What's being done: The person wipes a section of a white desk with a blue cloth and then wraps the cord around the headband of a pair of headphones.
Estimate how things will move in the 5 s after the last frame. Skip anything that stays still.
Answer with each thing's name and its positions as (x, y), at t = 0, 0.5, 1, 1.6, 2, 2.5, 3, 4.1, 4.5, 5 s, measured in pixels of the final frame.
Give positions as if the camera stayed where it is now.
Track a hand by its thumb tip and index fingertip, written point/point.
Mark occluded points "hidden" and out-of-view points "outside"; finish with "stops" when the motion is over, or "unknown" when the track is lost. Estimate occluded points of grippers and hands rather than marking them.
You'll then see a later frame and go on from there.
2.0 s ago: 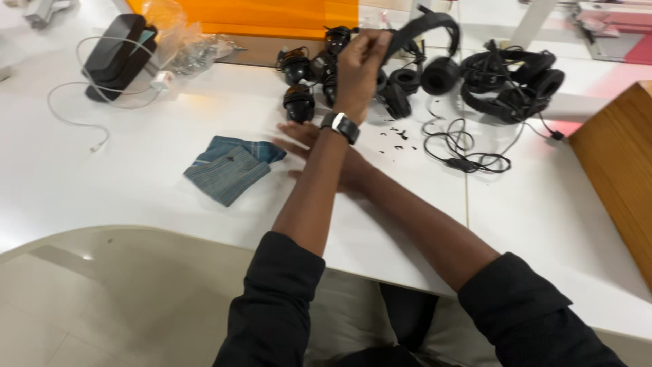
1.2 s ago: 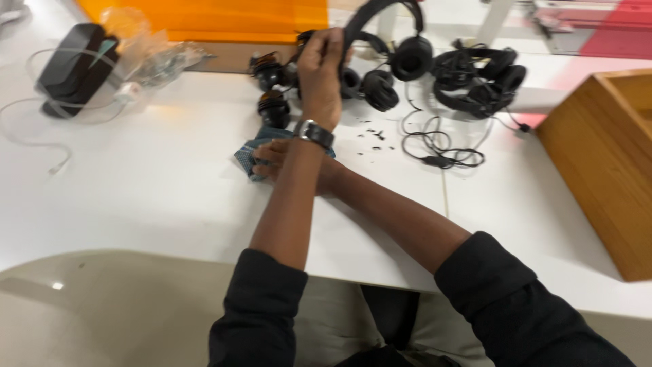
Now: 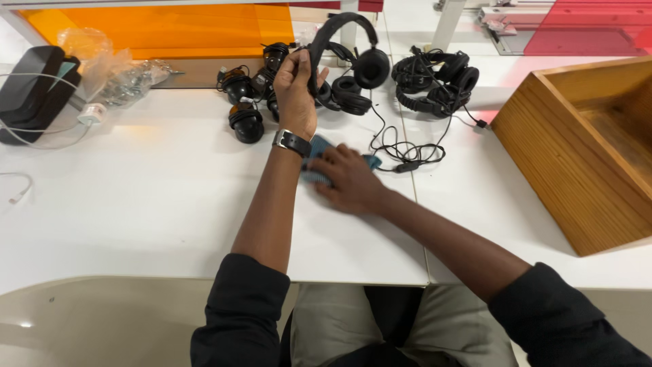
blue cloth: (331, 163) (351, 133) (330, 194) (317, 201) (409, 253) (537, 260) (399, 171) (402, 189) (411, 173) (339, 174)
black headphones with cord: (346, 61) (351, 66) (350, 70) (347, 74) (344, 76) (346, 81) (319, 93) (181, 112) (347, 79) (405, 102)
left hand: (303, 53)/(312, 59) (305, 52)/(316, 60) (307, 55)/(317, 64) (308, 56)/(318, 63) (304, 60)/(312, 70) (304, 65)/(312, 75) (284, 82)/(291, 86) (132, 123)/(137, 135) (311, 62)/(317, 71) (382, 75)/(385, 77)
right hand: (312, 186)/(309, 166) (354, 146)/(335, 127) (346, 214)/(322, 199) (340, 224)/(314, 217) (435, 261)/(420, 275) (511, 239)/(518, 251) (395, 175)/(376, 167) (406, 179)/(385, 180) (420, 179)/(394, 168) (332, 171)/(327, 165)

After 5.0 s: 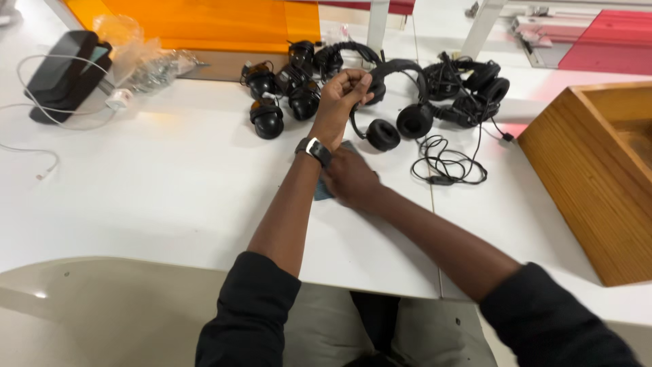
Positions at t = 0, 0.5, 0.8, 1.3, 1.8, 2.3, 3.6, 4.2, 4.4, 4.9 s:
blue cloth: (326, 181) (302, 182) (295, 170) stops
black headphones with cord: (393, 105) (359, 102) (344, 99) (318, 86) (331, 91) (329, 97) (336, 67) (320, 77) (323, 82) (327, 86)
left hand: (368, 78)/(372, 80) (336, 81)/(337, 83) (310, 75)/(314, 81) (283, 75)/(289, 82) (307, 90)/(311, 86) (330, 113)/(318, 105) (318, 93)/(314, 81) (316, 91)/(310, 87) (316, 89)/(315, 90) (326, 77)/(329, 75)
right hand: (323, 176)/(318, 170) (336, 172)/(340, 175) (405, 78)/(399, 86) (374, 108)/(373, 109) (376, 106)/(375, 116) (347, 124)/(342, 130) (356, 117)/(373, 137) (345, 110)/(354, 102) (343, 114)/(345, 93) (346, 106)/(360, 102)

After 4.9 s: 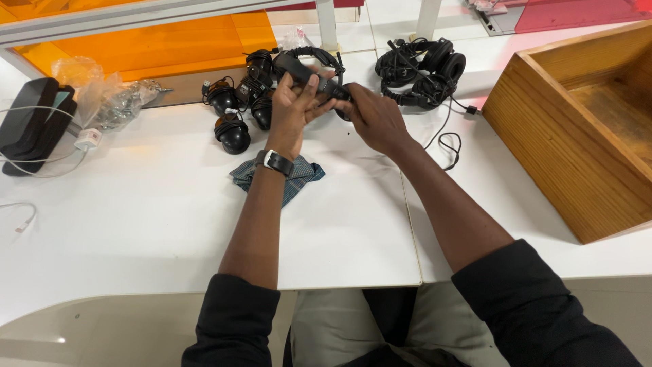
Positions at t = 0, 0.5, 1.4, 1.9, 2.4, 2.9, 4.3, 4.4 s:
black headphones with cord: (318, 85) (337, 86) (344, 103) (312, 81) (314, 91) (335, 106) (248, 60) (243, 56)
left hand: (314, 76)/(318, 74) (332, 85)/(322, 98) (318, 79)/(325, 79) (271, 64)/(281, 68) (294, 70)/(290, 62) (336, 96)/(337, 86) (255, 62)/(239, 38) (256, 63)/(231, 37)
right hand: (339, 103)/(353, 98) (374, 68)/(368, 91) (391, 62)/(391, 78) (368, 120)/(365, 131) (360, 119)/(367, 120) (342, 120)/(341, 125) (414, 117)/(416, 111) (422, 119)/(413, 112)

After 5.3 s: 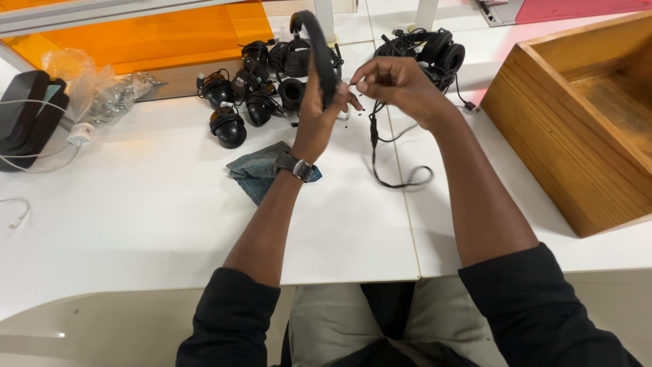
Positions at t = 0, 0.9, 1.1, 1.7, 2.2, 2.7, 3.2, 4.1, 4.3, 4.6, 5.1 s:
black headphones with cord: (314, 61) (256, 55) (251, 58) (255, 61) (295, 62) (295, 61) (265, 56) (248, 55) (280, 52) (318, 54) (298, 54)
left hand: (350, 90)/(316, 47) (302, 74)/(263, 40) (294, 71)/(249, 43) (298, 74)/(266, 46) (342, 86)/(300, 44) (333, 94)/(300, 52) (303, 80)/(263, 49) (273, 70)/(244, 51) (300, 74)/(272, 42) (327, 84)/(312, 46) (309, 76)/(288, 43)
right hand: (359, 89)/(358, 85) (385, 57)/(383, 55) (374, 93)/(385, 109) (393, 66)/(386, 81) (340, 88)/(350, 87) (345, 91)/(361, 94) (391, 62)/(393, 68) (419, 57)/(426, 56) (378, 53)/(373, 57) (322, 90)/(323, 69) (334, 138)/(341, 140)

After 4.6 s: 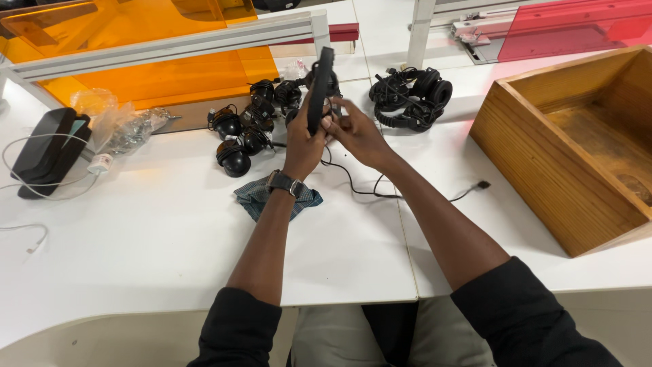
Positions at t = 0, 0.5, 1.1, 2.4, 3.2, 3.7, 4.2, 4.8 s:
black headphones with cord: (321, 90) (303, 90) (278, 97) (295, 86) (282, 87) (307, 101) (281, 110) (314, 113)
left hand: (329, 116)/(316, 83) (313, 108)/(294, 80) (294, 98)/(288, 90) (286, 94)/(290, 94) (280, 94)/(280, 87) (279, 93)/(289, 91) (262, 90)/(265, 89) (311, 102)/(308, 88)
right hand: (324, 121)/(326, 102) (335, 163)/(342, 166) (398, 100)/(388, 101) (327, 133)/(328, 122) (340, 128)/(339, 135) (345, 125)/(338, 127) (341, 137)/(349, 148) (344, 117)/(348, 123)

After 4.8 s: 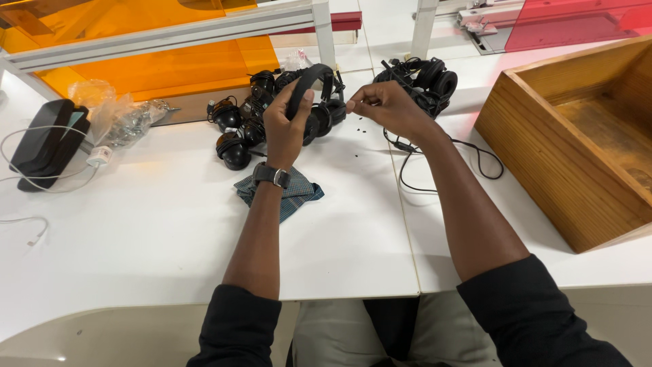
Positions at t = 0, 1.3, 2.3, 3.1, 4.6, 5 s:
black headphones with cord: (316, 104) (330, 114) (349, 146) (326, 112) (302, 102) (307, 102)
left hand: (312, 92)/(309, 78) (330, 101)/(324, 95) (322, 95)/(330, 108) (283, 84)/(296, 96) (251, 87)/(265, 101) (263, 88)/(274, 105)
right hand: (347, 108)/(351, 114) (329, 57)/(328, 61) (345, 65)/(347, 74) (318, 106)/(330, 124) (348, 133)/(340, 115) (316, 133)/(309, 112)

